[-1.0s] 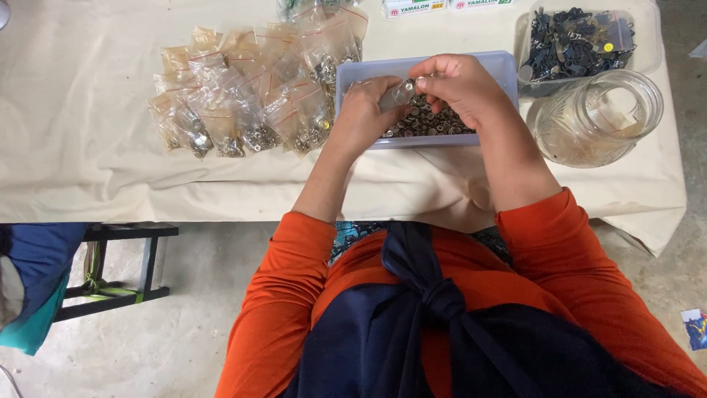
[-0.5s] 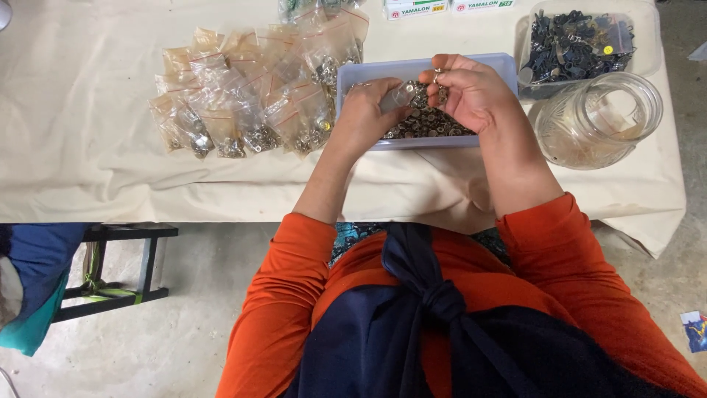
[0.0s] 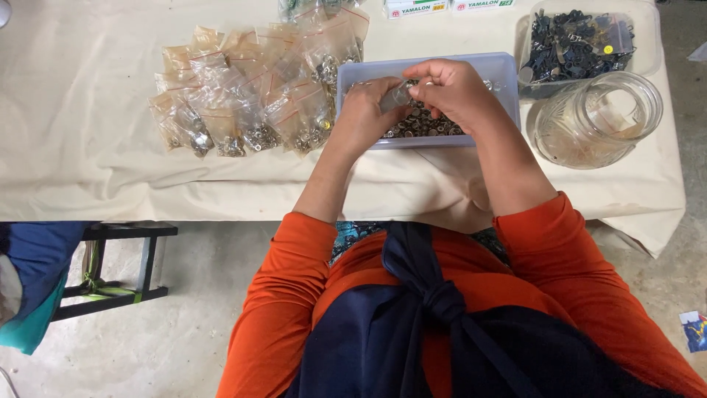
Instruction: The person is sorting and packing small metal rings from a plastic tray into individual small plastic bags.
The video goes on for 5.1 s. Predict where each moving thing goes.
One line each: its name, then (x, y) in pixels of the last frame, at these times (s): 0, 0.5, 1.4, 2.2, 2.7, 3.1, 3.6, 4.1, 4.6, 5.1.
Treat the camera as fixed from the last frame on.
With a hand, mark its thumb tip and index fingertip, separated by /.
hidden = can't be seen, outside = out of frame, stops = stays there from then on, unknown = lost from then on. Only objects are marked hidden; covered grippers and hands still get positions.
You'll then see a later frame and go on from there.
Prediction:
handful of small metal rings: (424, 83) (447, 90) (443, 84) (412, 81) (410, 83) hidden hidden hidden hidden hidden
small metal ring: hidden hidden hidden hidden hidden hidden hidden hidden (438, 83) (421, 83)
right hand: (414, 88)/(406, 78) (445, 74)/(443, 59) (453, 77)/(445, 64) (425, 76)/(409, 71) (423, 79)/(407, 74) (416, 86)/(393, 82) (415, 84)/(394, 77) (438, 114)/(431, 112) (439, 83)/(437, 81) (424, 80)/(420, 80)

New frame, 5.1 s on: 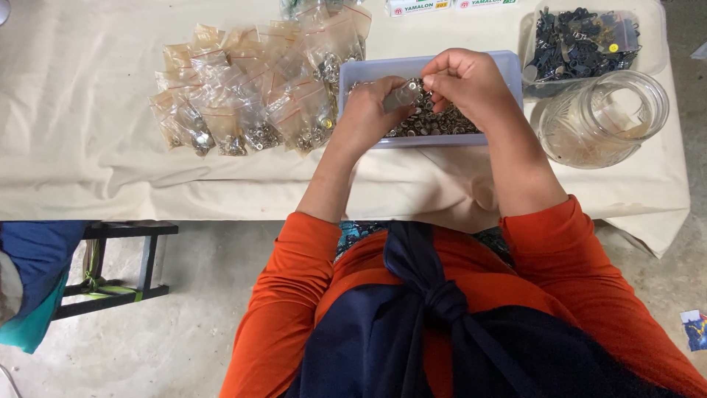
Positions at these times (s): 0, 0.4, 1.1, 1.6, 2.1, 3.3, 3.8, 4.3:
small metal ring: hidden hidden hidden (438, 90) (425, 83) stops
right hand: (426, 79)/(422, 78) (417, 84)/(411, 82) (435, 114)/(430, 100) (444, 88)/(434, 85) (436, 79)/(420, 78) (425, 81)/(415, 75) (429, 77)/(422, 70) (429, 79)/(423, 75)

